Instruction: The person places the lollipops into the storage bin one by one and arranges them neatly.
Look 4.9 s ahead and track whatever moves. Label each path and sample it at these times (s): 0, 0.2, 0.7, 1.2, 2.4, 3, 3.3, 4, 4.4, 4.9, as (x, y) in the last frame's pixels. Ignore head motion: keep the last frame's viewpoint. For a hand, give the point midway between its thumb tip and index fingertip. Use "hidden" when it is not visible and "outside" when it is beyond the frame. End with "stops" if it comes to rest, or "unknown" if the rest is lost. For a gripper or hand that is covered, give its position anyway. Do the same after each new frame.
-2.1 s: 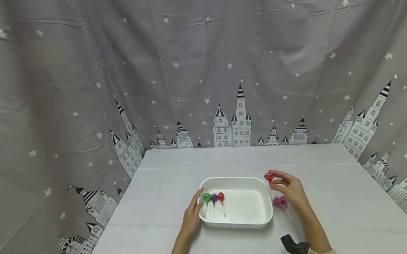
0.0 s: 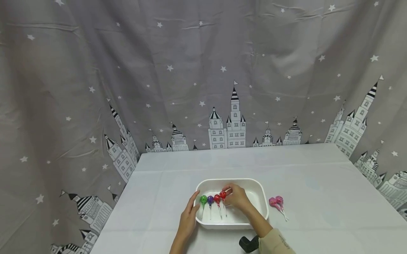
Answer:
right hand: (216, 197) (216, 197) (217, 199) (217, 200) (221, 193) (257, 180) (271, 184) (271, 196) (271, 198) (272, 199)

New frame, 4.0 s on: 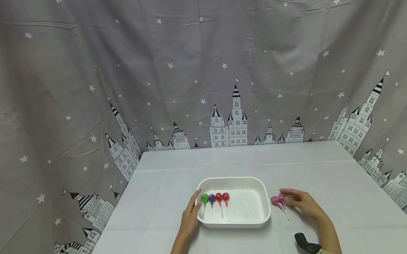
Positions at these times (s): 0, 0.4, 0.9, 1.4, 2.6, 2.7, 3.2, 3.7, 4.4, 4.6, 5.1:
pink-purple lollipop: (282, 198) (281, 199) (282, 199) (286, 200) (244, 186) (241, 187) (232, 192) (234, 195) stops
right hand: (273, 194) (273, 196) (274, 198) (276, 197) (235, 184) (232, 186) (223, 192) (226, 194) stops

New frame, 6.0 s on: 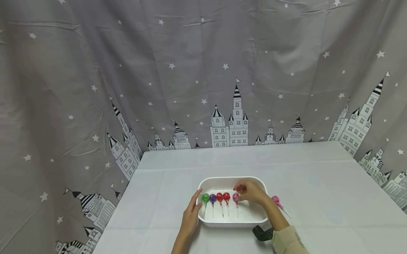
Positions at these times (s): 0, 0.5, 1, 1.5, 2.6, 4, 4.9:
pink lollipop: (276, 200) (276, 200) (276, 200) (276, 200) (276, 201) (277, 192) (258, 184)
right hand: (227, 194) (234, 187) (257, 180) (268, 191) (266, 200) (268, 190) (248, 184)

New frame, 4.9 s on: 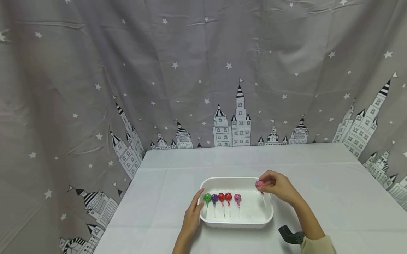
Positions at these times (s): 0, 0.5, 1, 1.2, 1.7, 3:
pink lollipop: (260, 185) (251, 186) (246, 191) (245, 192) (246, 194) (245, 198)
right hand: (251, 184) (243, 186) (238, 190) (236, 191) (237, 194) (237, 197)

